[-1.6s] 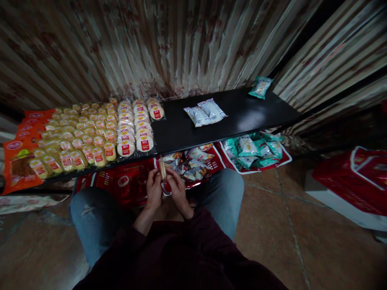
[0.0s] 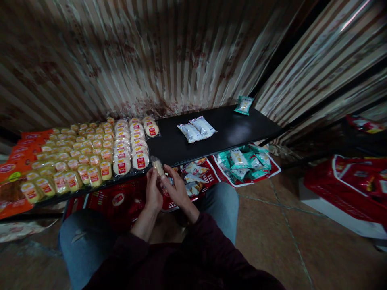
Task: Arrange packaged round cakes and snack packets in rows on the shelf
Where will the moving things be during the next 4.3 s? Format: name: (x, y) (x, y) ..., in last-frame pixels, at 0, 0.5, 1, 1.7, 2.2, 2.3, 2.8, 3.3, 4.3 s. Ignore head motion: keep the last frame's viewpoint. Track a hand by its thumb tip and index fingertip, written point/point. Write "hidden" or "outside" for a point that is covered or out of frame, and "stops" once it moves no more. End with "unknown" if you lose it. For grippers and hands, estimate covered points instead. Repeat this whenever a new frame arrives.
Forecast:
round white cake in clear wrapper with red label: (158, 168) (163, 165) (163, 161) (163, 152) (161, 144) (161, 143) (158, 138) (155, 136) (155, 137)
left hand: (154, 169)/(157, 167) (162, 170)/(159, 164) (159, 169)/(156, 162) (160, 160)/(157, 152) (165, 155)/(161, 145) (165, 154)/(162, 144) (162, 148)/(160, 139) (161, 141)/(160, 137) (162, 142)/(158, 138)
right hand: (162, 176)/(162, 166) (169, 167)/(164, 165) (169, 161)/(169, 156) (169, 151)/(168, 148) (167, 143)/(166, 140) (167, 142)/(165, 139) (165, 138)/(163, 135) (161, 137)/(159, 134) (162, 124)/(161, 123)

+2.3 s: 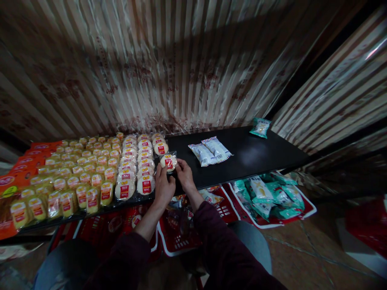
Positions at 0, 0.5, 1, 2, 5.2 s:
round white cake in clear wrapper with red label: (169, 163) (166, 157) (162, 154) stops
left hand: (174, 179)/(171, 167) (171, 172)/(169, 161) (170, 163)/(169, 158) (170, 164)/(167, 159) unknown
right hand: (176, 164)/(174, 160) (174, 159)/(172, 155) (169, 158)/(168, 153) (172, 144)/(170, 142) (143, 240)/(138, 237)

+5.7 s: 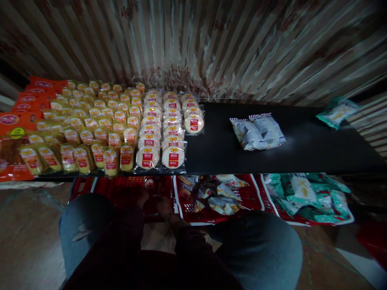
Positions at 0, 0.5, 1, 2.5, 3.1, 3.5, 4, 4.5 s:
round white cake in clear wrapper with red label: hidden hidden (152, 187) (162, 203) (181, 202) (189, 201) (194, 200) (198, 201)
right hand: (155, 201)/(150, 197) (155, 198)/(156, 188) (159, 194)/(156, 187) (171, 199)/(167, 190) (191, 200)/(193, 185) (200, 207)/(198, 194) (206, 207)/(203, 198) (209, 208)/(204, 197)

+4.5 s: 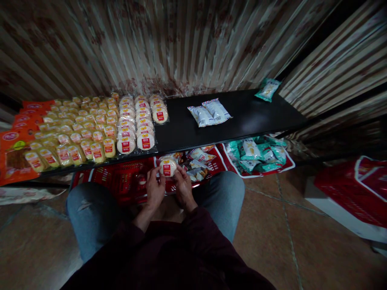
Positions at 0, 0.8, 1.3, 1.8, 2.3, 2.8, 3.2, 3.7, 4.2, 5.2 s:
round white cake in clear wrapper with red label: (168, 168) (160, 168) (159, 169) (162, 168) (171, 168) (171, 166) (170, 159) (171, 142) (169, 130) (162, 117)
left hand: (165, 176)/(163, 168) (159, 171)/(162, 168) (156, 172)/(160, 166) (156, 170)/(162, 167) (167, 174)/(165, 166) (165, 171)/(163, 166) (164, 167)/(160, 162) (162, 156)/(164, 148) (167, 144)/(167, 135) (170, 130)/(169, 122)
right hand: (175, 170)/(174, 165) (167, 178)/(163, 170) (170, 175)/(167, 169) (169, 176)/(166, 170) (172, 173)/(170, 167) (177, 166)/(179, 160) (177, 163)/(180, 156) (179, 147)/(179, 141) (176, 135)/(176, 129) (170, 123)/(169, 117)

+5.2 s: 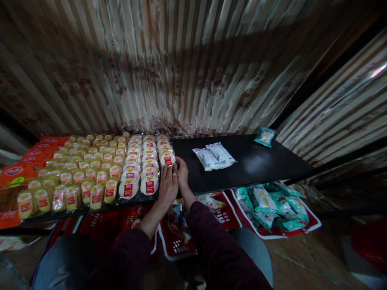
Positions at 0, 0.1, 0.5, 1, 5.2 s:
left hand: (175, 175)/(175, 165) (175, 174)/(174, 165) (174, 173)/(174, 164) (173, 175)/(171, 163) (136, 220)/(139, 219)
right hand: (175, 165)/(174, 159) (175, 165)/(173, 159) (175, 165)/(174, 158) (176, 154)/(173, 151) (138, 235)/(134, 225)

